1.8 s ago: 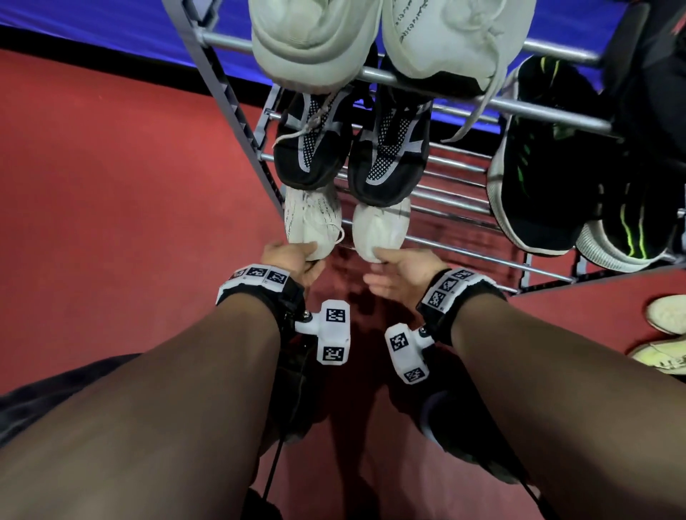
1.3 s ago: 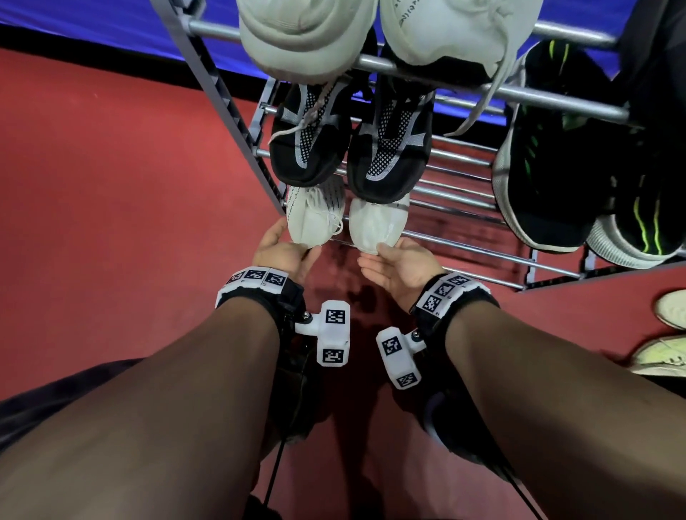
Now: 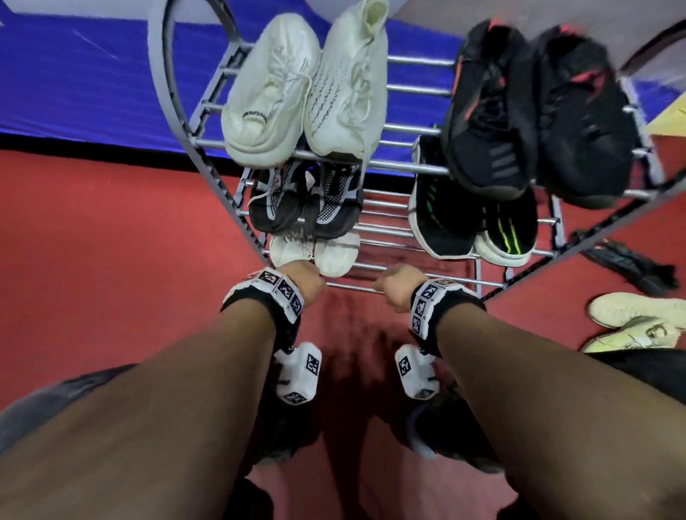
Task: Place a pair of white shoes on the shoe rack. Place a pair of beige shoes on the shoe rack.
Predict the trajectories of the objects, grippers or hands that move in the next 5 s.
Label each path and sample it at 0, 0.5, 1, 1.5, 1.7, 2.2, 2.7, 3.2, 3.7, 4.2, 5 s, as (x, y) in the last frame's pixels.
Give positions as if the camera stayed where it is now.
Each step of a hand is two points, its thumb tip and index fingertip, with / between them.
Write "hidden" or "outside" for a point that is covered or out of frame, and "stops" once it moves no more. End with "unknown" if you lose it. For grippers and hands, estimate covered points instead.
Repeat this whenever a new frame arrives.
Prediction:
beige sneaker with grey and pink stripes: hidden hidden (589, 407) (589, 407) (589, 407) (589, 407) (597, 375) (572, 349) (565, 351) (625, 345) outside
beige sneaker with grey and pink stripes: hidden (680, 390) (680, 390) (680, 390) (680, 390) (680, 390) (680, 390) (670, 381) (683, 394) outside outside
left hand: (318, 279)/(317, 275) (561, 282)/(559, 267) outside outside outside (577, 378)/(560, 374) (610, 384)/(586, 390) (581, 361)/(557, 359) (580, 348)/(542, 357) (662, 369)/(596, 358) outside
right hand: (373, 282)/(379, 281) (577, 298)/(594, 300) outside outside outside (585, 403)/(582, 411) (602, 376)/(581, 377) (599, 379)/(589, 382) (635, 396)/(626, 417) (679, 421)/(665, 416) outside

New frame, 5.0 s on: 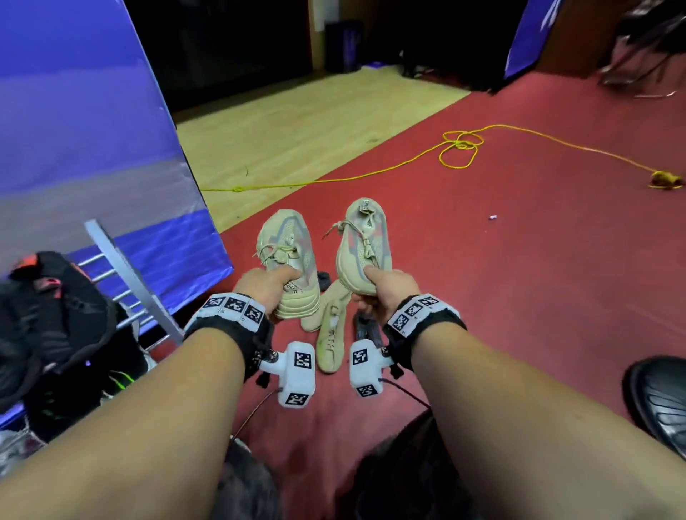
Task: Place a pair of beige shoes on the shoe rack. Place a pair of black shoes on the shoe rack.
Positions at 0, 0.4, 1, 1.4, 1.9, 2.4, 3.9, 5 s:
beige sneaker with grey and pink stripes: (288, 262) (281, 249) (186, 432) outside (106, 483) (112, 467) (125, 446) hidden
beige sneaker with grey and pink stripes: (363, 246) (380, 214) (274, 327) (185, 433) (173, 424) (175, 419) (171, 410) hidden
left hand: (301, 265)/(286, 283) (293, 259)/(280, 262) (202, 420)/(176, 424) outside (108, 480)/(117, 495) (130, 475)/(124, 472) (138, 440)/(144, 449) (291, 264)/(291, 271)
right hand: (365, 269)/(362, 282) (383, 248)/(379, 263) (278, 317)/(271, 341) (193, 417)/(198, 443) (185, 438)/(185, 435) (178, 437)/(183, 435) (177, 411)/(184, 415) (392, 275)/(391, 279)

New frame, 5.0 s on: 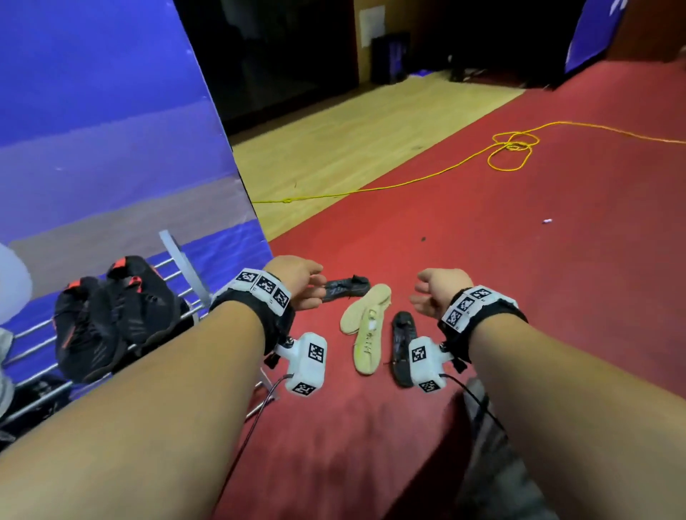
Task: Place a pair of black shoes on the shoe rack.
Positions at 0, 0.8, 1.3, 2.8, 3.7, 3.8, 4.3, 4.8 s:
black sneaker with orange marks: (404, 347) (404, 347) (404, 344) (320, 294) (319, 305) (319, 305) (313, 295) (305, 268)
black sneaker with orange marks: (343, 287) (343, 287) (343, 287) (343, 287) (339, 288) (338, 287) (334, 282) (349, 258)
left hand: (321, 268)/(321, 274) (373, 284)/(375, 284) (385, 346)/(390, 348) (322, 289)/(316, 301) (319, 299)/(316, 309) (318, 301)/(314, 310) (316, 290)/(310, 303) (307, 267)/(297, 281)
right hand: (418, 281)/(417, 284) (430, 311)/(425, 309) (410, 349)/(418, 356) (352, 276)/(352, 282) (353, 294)/(357, 286) (355, 290)/(358, 284) (347, 280)/(350, 281) (352, 268)/(348, 267)

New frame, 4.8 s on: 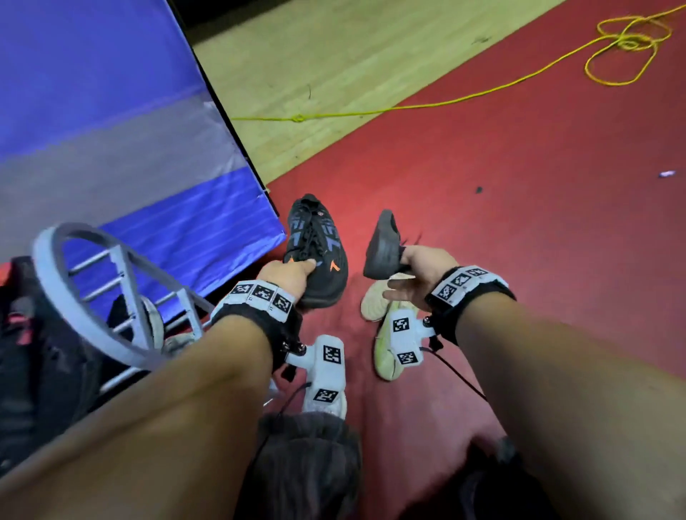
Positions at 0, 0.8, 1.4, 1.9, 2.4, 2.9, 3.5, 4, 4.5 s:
black sneaker with orange marks: (315, 250) outside hidden hidden outside outside outside outside outside
black sneaker with orange marks: (385, 247) (38, 329) outside hidden outside outside outside outside outside
left hand: (317, 259)/(303, 271) outside/(20, 276) unknown
right hand: (390, 268)/(382, 264) (133, 472)/(108, 402) unknown

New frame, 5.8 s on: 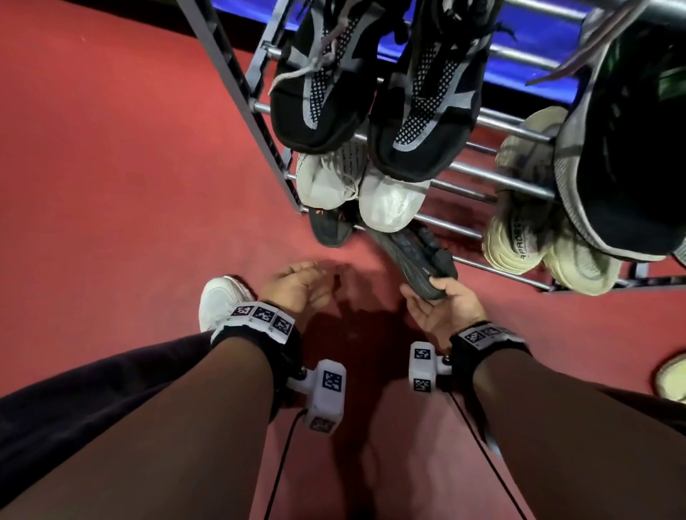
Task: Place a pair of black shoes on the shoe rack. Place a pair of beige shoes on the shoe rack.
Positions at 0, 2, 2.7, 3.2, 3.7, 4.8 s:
black sneaker with orange marks: (416, 257) (368, 238) hidden hidden hidden hidden
beige sneaker with lime stripe: (672, 378) (672, 378) (672, 378) (672, 378) (672, 378) (664, 310)
left hand: (323, 279)/(326, 272) (357, 272)/(355, 276) outside outside outside outside
right hand: (427, 283)/(416, 275) (407, 278)/(406, 282) outside outside outside outside

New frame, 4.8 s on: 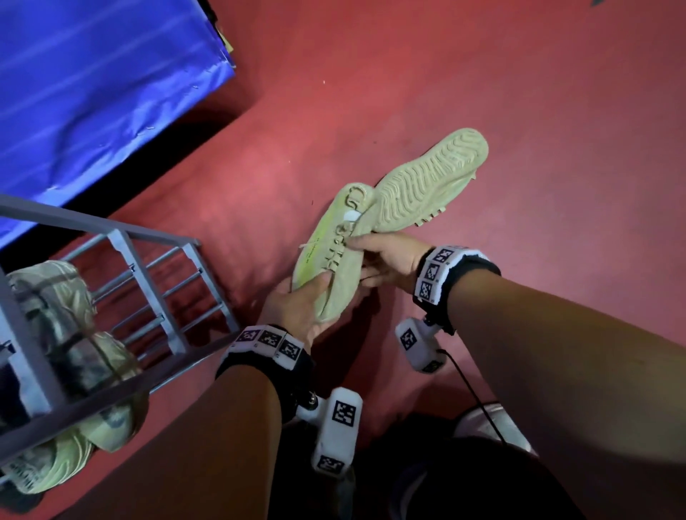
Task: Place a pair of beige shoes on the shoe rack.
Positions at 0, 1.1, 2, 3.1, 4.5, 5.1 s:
beige sneaker with lime stripe: (334, 252) (318, 258) (248, 341) hidden hidden outside
beige sneaker with ribbed sole: (427, 182) (460, 229) (507, 257) hidden hidden outside
left hand: (330, 279)/(328, 275) (316, 273)/(305, 279) (217, 478)/(187, 418) unknown
right hand: (347, 242)/(345, 253) (409, 236)/(415, 221) (568, 322)/(547, 277) unknown

